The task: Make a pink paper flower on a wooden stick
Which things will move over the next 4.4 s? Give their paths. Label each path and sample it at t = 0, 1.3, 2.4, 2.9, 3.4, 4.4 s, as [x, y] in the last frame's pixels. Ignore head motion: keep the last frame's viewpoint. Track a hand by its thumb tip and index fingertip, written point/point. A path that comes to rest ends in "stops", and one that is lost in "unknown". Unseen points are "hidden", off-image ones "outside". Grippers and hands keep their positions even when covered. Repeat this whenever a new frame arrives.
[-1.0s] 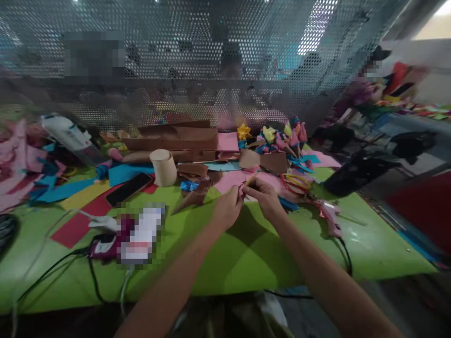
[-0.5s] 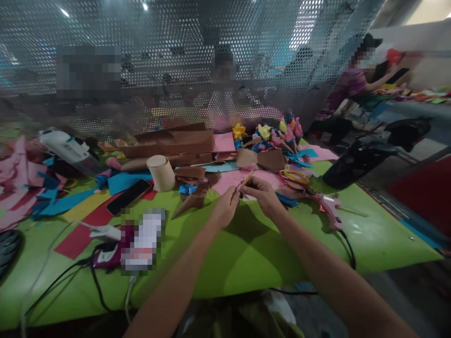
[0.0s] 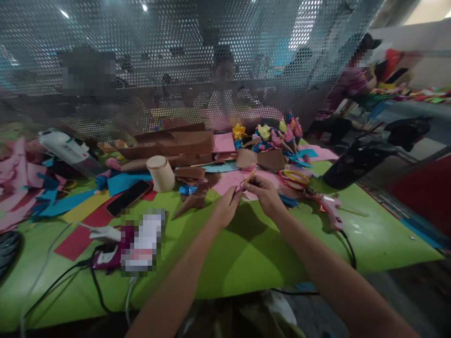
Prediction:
folded pink paper flower: [240, 189] [226, 188] [238, 183] [238, 185] [237, 186] [240, 193]
thin wooden stick: [249, 177] [261, 174] hidden hidden hidden hidden
left hand: [241, 191]/[243, 194] [229, 188]/[232, 191] [240, 191]/[234, 176] [238, 187]/[235, 185] [239, 188]/[238, 185] [238, 186]/[239, 180]
right hand: [243, 185]/[245, 185] [272, 168]/[271, 170] [248, 180]/[252, 184] [247, 183]/[250, 186] [245, 184]/[244, 178] [239, 189]/[236, 190]

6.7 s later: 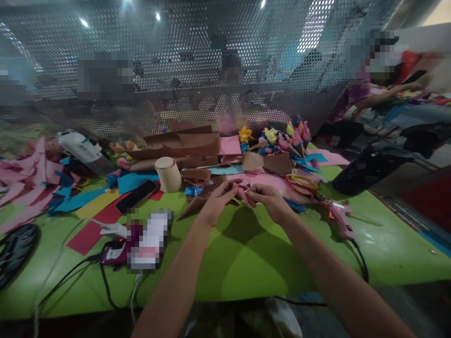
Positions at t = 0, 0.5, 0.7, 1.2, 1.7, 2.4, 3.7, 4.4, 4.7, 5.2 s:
left hand: [240, 189]/[242, 181] [241, 189]/[241, 178] [244, 192]/[243, 180] [245, 195]/[243, 178] [246, 197]/[242, 178] [247, 195]/[244, 178] [245, 192]/[247, 181] stops
right hand: [245, 192]/[251, 201] [243, 194]/[244, 199] [243, 195]/[246, 199] [243, 196]/[247, 199] [243, 196]/[241, 196] [246, 189]/[252, 192] [251, 185]/[252, 187] [250, 185]/[254, 190] [250, 186]/[250, 184] [247, 190]/[249, 187]

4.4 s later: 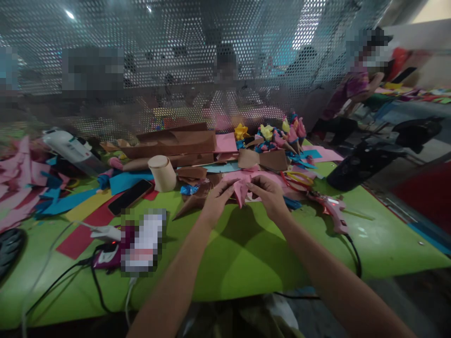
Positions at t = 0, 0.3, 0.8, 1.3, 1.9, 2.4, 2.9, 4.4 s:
left hand: [238, 187]/[239, 181] [237, 187]/[239, 180] [239, 190]/[238, 182] [238, 189]/[239, 184] [239, 191]/[233, 183] [238, 191]/[235, 182] [241, 190]/[236, 187] [231, 185]/[225, 185]
right hand: [246, 183]/[250, 188] [246, 184]/[246, 182] [243, 188]/[245, 185] [240, 189]/[241, 185] [245, 184]/[245, 186] [238, 191]/[242, 189] [245, 188]/[245, 189] [236, 195]/[239, 190]

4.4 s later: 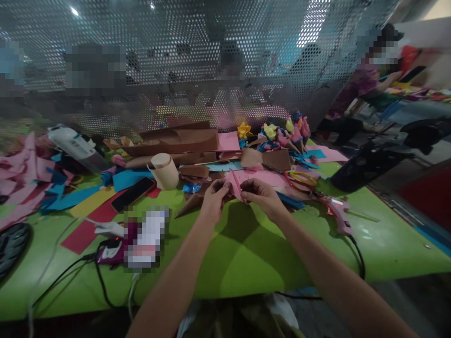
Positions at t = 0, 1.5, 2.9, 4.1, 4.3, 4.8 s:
left hand: [234, 184]/[228, 184] [236, 183]/[233, 185] [243, 192]/[240, 190] [234, 186]/[235, 183] [236, 182]/[235, 184] [234, 180]/[228, 192]
right hand: [239, 194]/[242, 189] [245, 186]/[246, 177] [241, 194]/[248, 196] [244, 190]/[244, 187] [246, 188]/[247, 191] [239, 196]/[238, 195]

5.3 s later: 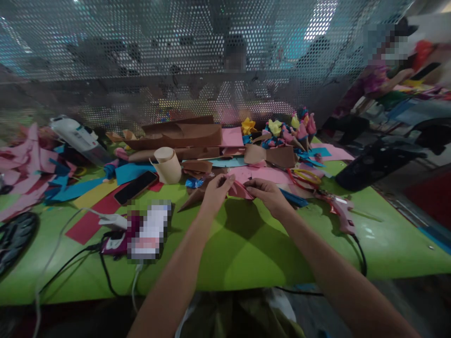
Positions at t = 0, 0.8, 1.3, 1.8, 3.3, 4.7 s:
folded pink paper flower: [239, 190] [248, 182] [244, 179] [240, 181] [238, 184] [243, 180]
left hand: [236, 175]/[231, 188] [242, 194]/[248, 176] [239, 188]/[242, 189] [242, 188]/[240, 184] [232, 182]/[231, 177] [237, 180]/[236, 179]
right hand: [244, 189]/[243, 189] [252, 183]/[249, 173] [254, 178]/[250, 177] [243, 187]/[247, 183] [247, 193]/[243, 185] [250, 188]/[251, 179]

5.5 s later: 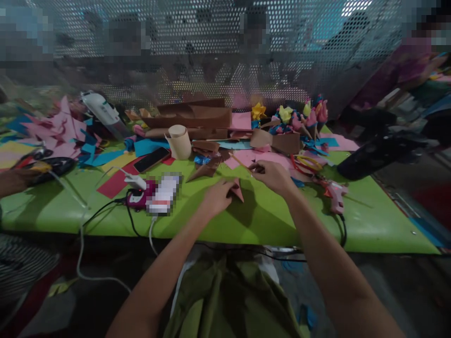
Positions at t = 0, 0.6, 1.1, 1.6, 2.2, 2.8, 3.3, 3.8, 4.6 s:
thin wooden stick: [244, 165] [244, 192] [242, 193] [241, 192] [241, 189] [240, 190] [239, 190] [240, 190] [241, 186]
left hand: [229, 197]/[238, 190] [232, 194]/[233, 194] [234, 194]/[234, 193] [234, 193]/[235, 192] [231, 190]/[235, 190] [232, 188]/[234, 188] [229, 191]/[233, 189] [231, 188]/[234, 190] [234, 185]/[232, 187]
right hand: [254, 175]/[248, 171] [249, 193]/[241, 191] [250, 197]/[242, 197] [248, 196]/[243, 196] [247, 194]/[241, 193] [245, 193]/[243, 196] [246, 191]/[242, 195] [247, 194]/[241, 195] [247, 190]/[241, 188]

